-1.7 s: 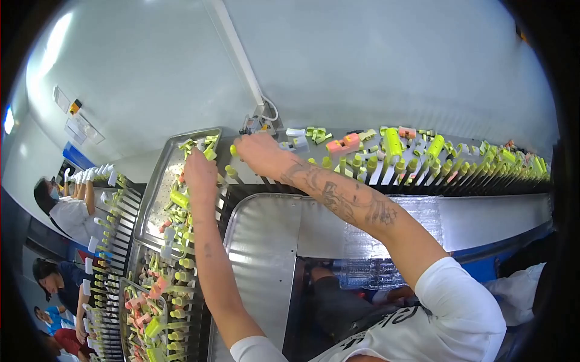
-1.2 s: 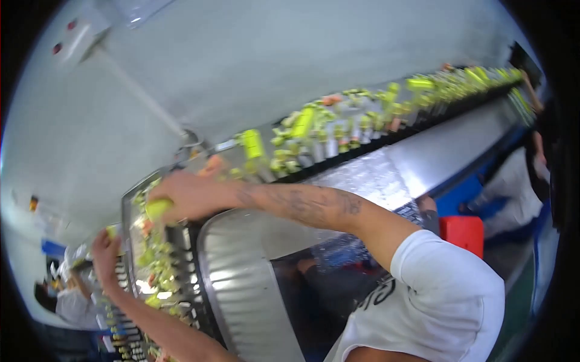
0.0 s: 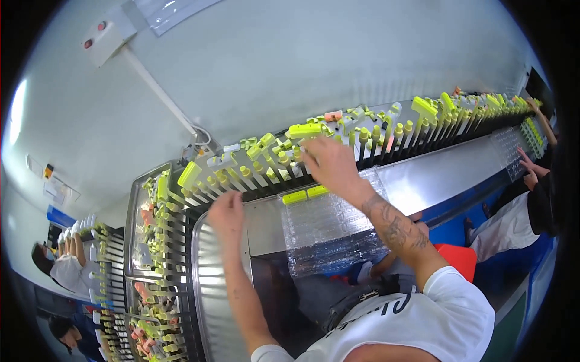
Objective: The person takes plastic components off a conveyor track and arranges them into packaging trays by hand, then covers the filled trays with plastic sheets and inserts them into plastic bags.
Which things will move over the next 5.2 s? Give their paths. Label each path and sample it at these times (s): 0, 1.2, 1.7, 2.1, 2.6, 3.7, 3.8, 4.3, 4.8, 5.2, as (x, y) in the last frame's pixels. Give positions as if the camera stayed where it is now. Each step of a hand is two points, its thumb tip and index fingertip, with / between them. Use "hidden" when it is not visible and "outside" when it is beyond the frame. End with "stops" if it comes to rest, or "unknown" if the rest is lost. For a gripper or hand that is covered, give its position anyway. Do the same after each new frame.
neon yellow plastic shell: (188, 174) (142, 230) (238, 202) (302, 190) hidden (306, 200) stops
neon yellow plastic shell: (305, 130) (334, 194) (357, 176) (312, 188) hidden (321, 196) stops
neon yellow plastic shell: hidden (328, 128) (328, 128) (328, 128) (207, 159) (308, 205) (311, 208) (299, 212) stops
neon yellow plastic shell: hidden (371, 116) (371, 116) (371, 116) (235, 145) (325, 202) (329, 205) (324, 206) stops
neon yellow plastic shell: hidden hidden hidden hidden hidden (260, 145) (260, 145) (260, 145) (260, 145) (162, 185)
neon yellow plastic shell: hidden hidden hidden hidden hidden (307, 131) (307, 131) (307, 131) (307, 131) (247, 145)
left hand: (238, 194)/(234, 193) (145, 239)/(144, 232) (237, 214)/(233, 195) (294, 202)/(290, 189) (201, 155)/(194, 153) (304, 215)/(299, 199) (303, 213)/(298, 199) (304, 212)/(301, 200) (167, 180)/(165, 181) (170, 187)/(161, 186)
right hand: (306, 163)/(306, 150) (327, 205)/(327, 185) (350, 183)/(351, 168) (311, 198)/(307, 186) (239, 150)/(245, 143) (326, 212)/(324, 199) (329, 213)/(327, 201) (332, 207)/(329, 202) (224, 180)/(230, 168) (184, 180)/(182, 170)

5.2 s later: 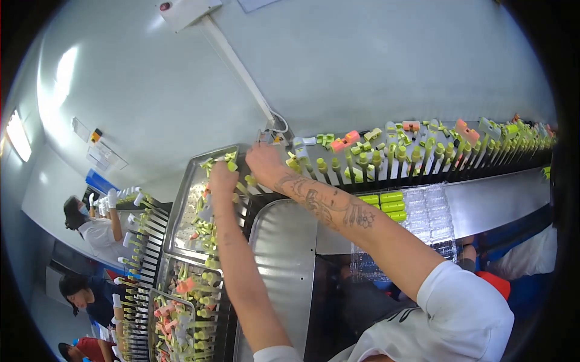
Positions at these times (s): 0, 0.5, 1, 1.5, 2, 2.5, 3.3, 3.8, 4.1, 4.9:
neon yellow plastic shell: (231, 167) (196, 176) (366, 220) (395, 224) stops
neon yellow plastic shell: (343, 135) (254, 146) (384, 219) (387, 221) (421, 222) stops
neon yellow plastic shell: hidden hidden (445, 126) (445, 126) (370, 128) (318, 131) (210, 153) (384, 224) (405, 225) (397, 238)
left hand: (234, 173)/(223, 170) (195, 185)/(193, 181) (362, 227)/(360, 213) (361, 204)/(360, 200) (362, 136)/(351, 128) (299, 141)/(296, 135) (202, 157)/(201, 161) (364, 236)/(366, 220) (382, 239)/(383, 225) (358, 228)/(355, 222)
right hand: (253, 166)/(251, 156) (249, 159)/(246, 140) (383, 226)/(381, 213) (392, 223)/(394, 212) (417, 201)/(419, 194) (449, 179)/(448, 174) (434, 216)/(436, 208) (436, 228)/(442, 216) (453, 224)/(459, 214) (464, 223)/(469, 215)

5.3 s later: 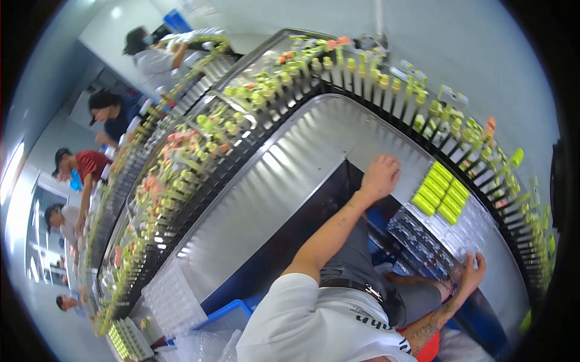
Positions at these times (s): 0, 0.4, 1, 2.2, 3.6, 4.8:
neon yellow plastic shell: hidden hidden (416, 84) (421, 83) (429, 201) (428, 212)
neon yellow plastic shell: hidden hidden (514, 175) (489, 104) (445, 218) (447, 219)
left hand: (399, 175)/(399, 170) (406, 181)/(406, 175) (383, 166)/(385, 161) (421, 95)/(428, 89) (415, 204)/(425, 191) (395, 60)/(382, 57)
right hand: (471, 256)/(478, 256) (471, 269)/(478, 268) (465, 245)/(473, 246) (490, 115)/(492, 114) (445, 228)/(453, 221) (499, 151)/(507, 152)

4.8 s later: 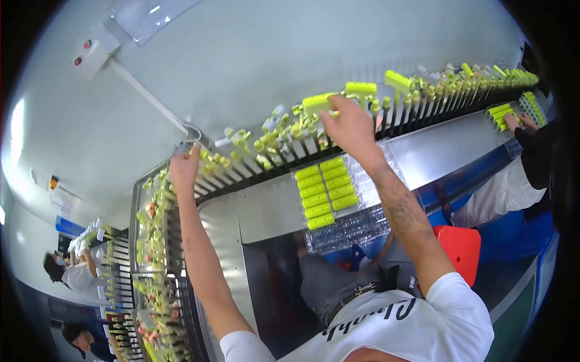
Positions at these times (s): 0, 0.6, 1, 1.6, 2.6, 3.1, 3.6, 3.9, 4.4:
neon yellow plastic shell: (192, 152) (162, 173) (194, 203) (249, 252) (325, 232) stops
neon yellow plastic shell: (319, 102) (258, 125) (219, 147) (213, 147) (351, 226) stops
neon yellow plastic shell: hidden hidden hidden hidden (286, 117) (247, 138) (216, 144) (190, 163) (217, 207)
neon yellow plastic shell: hidden hidden hidden hidden (409, 80) (409, 80) (409, 80) (304, 115) (256, 104)
left hand: (199, 154)/(191, 160) (164, 177)/(163, 174) (197, 213)/(190, 199) (258, 260)/(246, 244) (292, 225)/(289, 216) (231, 138)/(242, 125) (219, 154)/(215, 142) (190, 173)/(187, 170) (218, 213)/(212, 199)
right hand: (319, 118)/(327, 107) (259, 129)/(265, 121) (225, 154)/(223, 149) (216, 164)/(217, 145) (355, 231)/(353, 212) (373, 219)/(373, 205) (334, 97)/(331, 90) (290, 131)/(284, 122) (244, 118)/(244, 109)

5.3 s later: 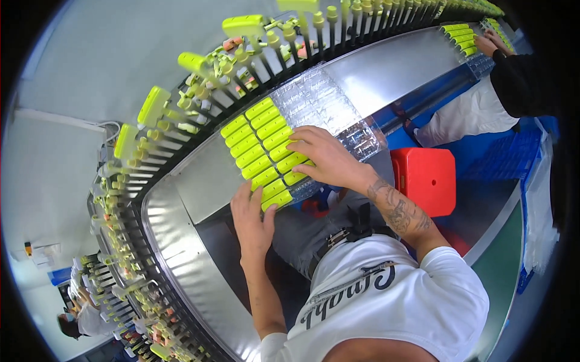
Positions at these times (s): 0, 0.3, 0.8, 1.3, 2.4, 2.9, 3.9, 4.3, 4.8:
neon yellow plastic shell: (153, 105) (153, 105) (132, 116) (118, 159) (308, 183) (312, 194) stops
neon yellow plastic shell: (192, 62) (192, 62) (192, 62) (134, 142) (330, 105) (275, 96) (293, 99) stops
neon yellow plastic shell: hidden hidden hidden hidden (231, 38) (231, 38) (124, 135) (78, 186) (227, 140)
neon yellow plastic shell: hidden hidden hidden hidden hidden outside (227, 47) (170, 81) (290, 58)
left hand: (273, 209)/(260, 192) (232, 207)/(225, 197) (141, 114)/(130, 121) (126, 168)/(123, 156) (309, 201)/(302, 180) (287, 206)/(281, 197) (131, 138)/(122, 135) (89, 186)/(86, 179) (235, 149)/(222, 127)
right hand: (297, 172)/(290, 150) (295, 155)/(290, 136) (191, 85)/(168, 83) (148, 139)/(143, 133) (326, 118)/(328, 97) (281, 100)/(275, 85) (234, 48)/(230, 34) (172, 86)/(172, 76) (285, 73)/(276, 50)

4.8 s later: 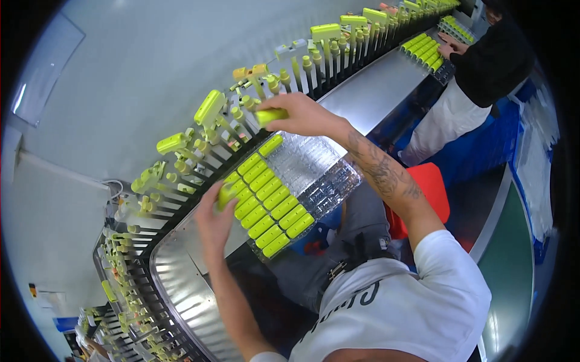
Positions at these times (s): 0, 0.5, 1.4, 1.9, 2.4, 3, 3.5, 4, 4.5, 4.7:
neon yellow plastic shell: (225, 195) (277, 158) (284, 160) stops
neon yellow plastic shell: (270, 115) (290, 135) (297, 133) (297, 133) (297, 133) (297, 133) (297, 133) (297, 133) (297, 133) hidden
neon yellow plastic shell: hidden (280, 63) (280, 63) (170, 158) (108, 251) (113, 299) (152, 239) (290, 162) stops
neon yellow plastic shell: hidden hidden (212, 112) (175, 160) (132, 161) (175, 183) (300, 122) (310, 130) (320, 121) (320, 121)
neon yellow plastic shell: hidden hidden hidden hidden hidden hidden (278, 58) (278, 58) (278, 58) (164, 153)
left hand: (233, 202)/(218, 183) (279, 164)/(270, 147) (137, 226)/(138, 227) (123, 224)/(117, 228) (117, 257)/(111, 251) (123, 287)/(120, 289) (158, 245)/(144, 231) (287, 171)/(278, 158) (181, 149)/(180, 163) (166, 155)/(156, 162)
right hand: (267, 130)/(257, 110) (292, 140)/(282, 126) (221, 109)/(213, 108) (188, 155)/(178, 149) (140, 169)/(151, 159) (207, 168)/(207, 143) (295, 134)/(290, 117) (297, 144)/(288, 131) (295, 137)/(289, 122) (280, 134)/(276, 120)

